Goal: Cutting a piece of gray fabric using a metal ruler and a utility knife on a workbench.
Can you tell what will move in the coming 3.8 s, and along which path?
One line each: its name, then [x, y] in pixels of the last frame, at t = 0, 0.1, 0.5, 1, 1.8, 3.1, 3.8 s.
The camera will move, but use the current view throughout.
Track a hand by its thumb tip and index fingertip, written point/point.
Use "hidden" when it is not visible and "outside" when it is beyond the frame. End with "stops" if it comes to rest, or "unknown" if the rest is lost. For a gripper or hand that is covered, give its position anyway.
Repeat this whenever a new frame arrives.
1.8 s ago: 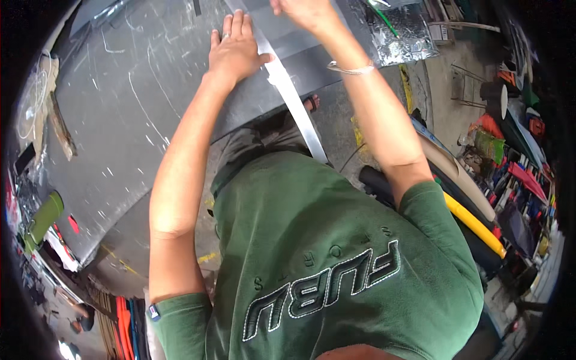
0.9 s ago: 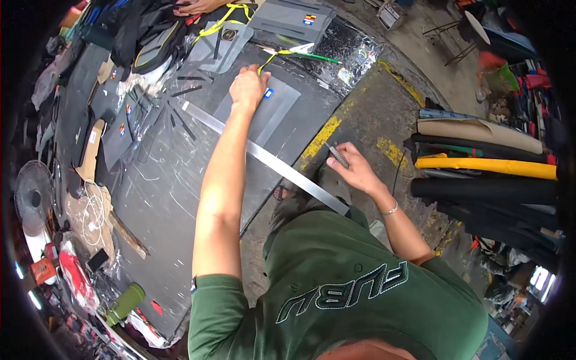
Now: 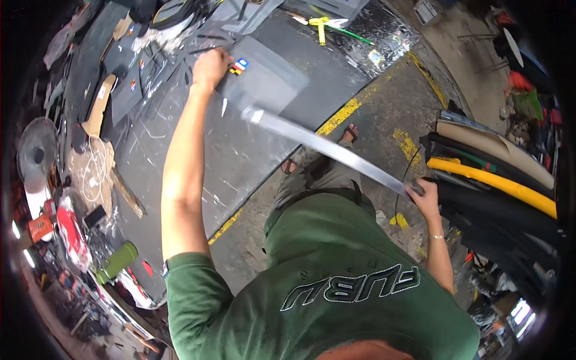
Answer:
long metal ruler: [328, 148] [358, 136] [349, 84] [274, 121] [275, 127] stops
utility knife: [417, 187] [428, 191] [389, 176] [327, 157] [321, 146] [318, 143] [318, 140]
gray fabric panel with flag patch: [263, 79] [260, 80] [286, 88] [294, 93] stops
left hand: [235, 59]/[226, 58] [228, 80]/[215, 72] [281, 112]/[256, 91] [259, 124]/[231, 106] [274, 120]/[240, 96] [264, 123]/[240, 96] unknown
right hand: [409, 188]/[419, 188] [420, 191]/[428, 196] [380, 151]/[384, 155] [321, 157]/[334, 163] [312, 153]/[320, 155] [307, 147]/[316, 147] [305, 146]/[312, 146]

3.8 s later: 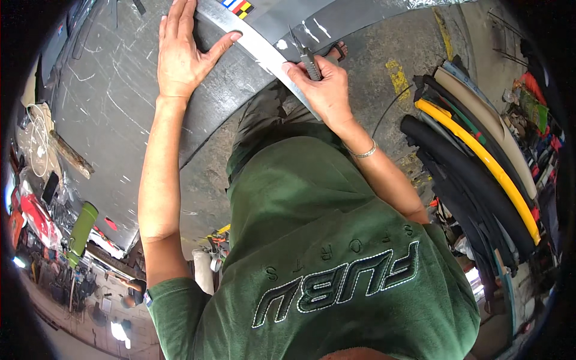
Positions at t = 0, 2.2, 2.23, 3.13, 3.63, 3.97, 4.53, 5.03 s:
long metal ruler: [252, 41] [231, 27] [231, 26] [232, 27] [230, 27] [231, 24] [235, 26] [235, 28]
utility knife: [309, 61] [316, 68] [316, 67] [316, 69] [316, 71] [317, 67] stops
right hand: [289, 68]/[299, 69] [292, 70]/[307, 80] [292, 69]/[307, 79] stops

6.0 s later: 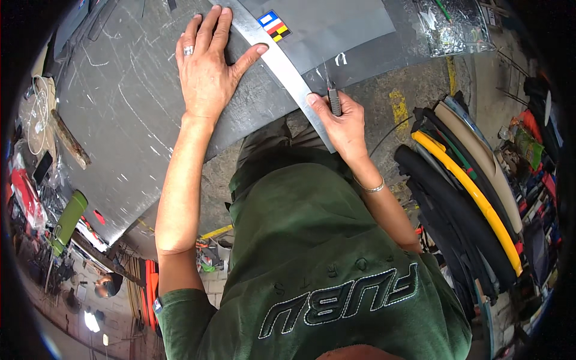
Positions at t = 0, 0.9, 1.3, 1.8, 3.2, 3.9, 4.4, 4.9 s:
long metal ruler: [267, 49] [269, 50] [266, 45] [267, 46] [267, 42] [261, 29] stops
utility knife: [334, 98] [335, 98] [335, 101] [336, 101] [268, 24] [364, 43] [284, 32] [275, 30]
right hand: [312, 97]/[319, 103] [313, 96]/[321, 103] [315, 97]/[324, 107] [315, 98]/[325, 107] [288, 45]/[278, 11] [357, 52]/[370, 20] [290, 46]/[280, 12] [288, 43]/[271, 7]

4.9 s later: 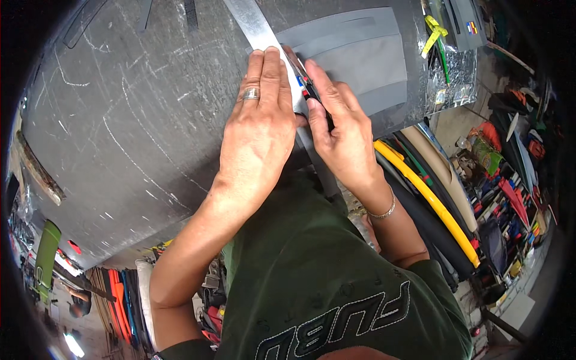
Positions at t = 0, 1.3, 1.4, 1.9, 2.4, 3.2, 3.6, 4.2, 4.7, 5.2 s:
long metal ruler: [290, 76] [292, 86] [292, 86] [293, 93] [297, 97] [299, 101] stops
utility knife: [309, 87] [305, 78] [302, 72] [302, 76] [343, 97] [300, 54] [280, 37] [283, 39] stops
right hand: [316, 103]/[314, 63] [322, 102]/[311, 58] [323, 102]/[311, 57] [326, 105]/[308, 61] [345, 99]/[332, 53] unknown

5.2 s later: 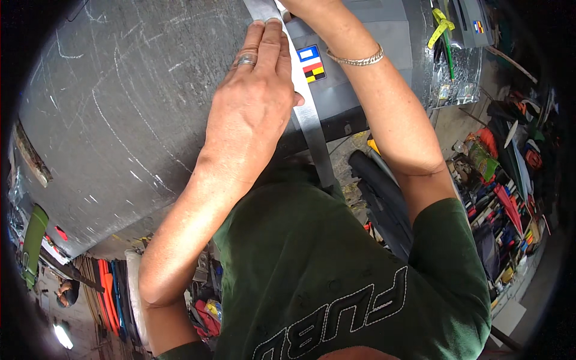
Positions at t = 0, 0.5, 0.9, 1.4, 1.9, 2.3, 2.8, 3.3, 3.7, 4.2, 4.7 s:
long metal ruler: [297, 72] [301, 84] [292, 102] [399, 49] outside [483, 56] stops
utility knife: [284, 11] [282, 6] [417, 81] [394, 138] [438, 30] [439, 8] stops
gray fabric panel with flag patch: [338, 68] [338, 68] [338, 68] [338, 68] [347, 45] [319, 68] [305, 62] [302, 62] [299, 57] [291, 44] [313, 64]
thin gray fabric strip: hidden hidden hidden hidden hidden hidden hidden hidden [263, 5] outside outside
left hand: [298, 96]/[285, 35] [294, 89]/[281, 32] [289, 81]/[274, 26] [261, 26]/outside [263, 34]/[205, 5] [218, 47]/[214, 17] [229, 28]/[231, 4] [231, 22]/[227, 20] [228, 16]/[226, 24] [216, 13]/[207, 21] [351, 12]/outside

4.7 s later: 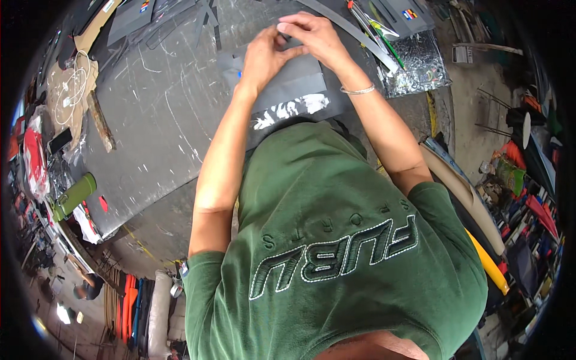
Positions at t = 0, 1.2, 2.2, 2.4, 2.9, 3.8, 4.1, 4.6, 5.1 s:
long metal ruler: [347, 24] [347, 24] [347, 24] [347, 24] [347, 24] [333, 20] [339, 25] [336, 36] [312, 64]
utility knife: [360, 18] [360, 18] [359, 14] [362, 14] [424, 16] [380, 45] [378, 47] [384, 64] [352, 145]
gray fabric panel with flag patch: [286, 79] [267, 77] [276, 77] [277, 73] [274, 68] [278, 70] [278, 68] [273, 77] [279, 76]
thin gray fabric strip: [288, 38] [182, 56] hidden hidden hidden hidden hidden hidden hidden
left hand: [300, 45]/[278, 29] [189, 51]/[178, 46] [299, 108]/[288, 86] [312, 101]/[293, 80] [315, 99]/[292, 76] [294, 100]/[288, 78] [300, 92]/[282, 75] [288, 96]/[276, 81] [298, 81]/[280, 56]
right hand: [288, 27]/[284, 22] [311, 31]/[314, 30] [365, 27]/[373, 20] [371, 26]/[373, 21] [422, 14]/[406, 2] [371, 50]/[376, 38] [365, 56]/[376, 39] [372, 61]/[383, 57] [341, 132]/[344, 140]

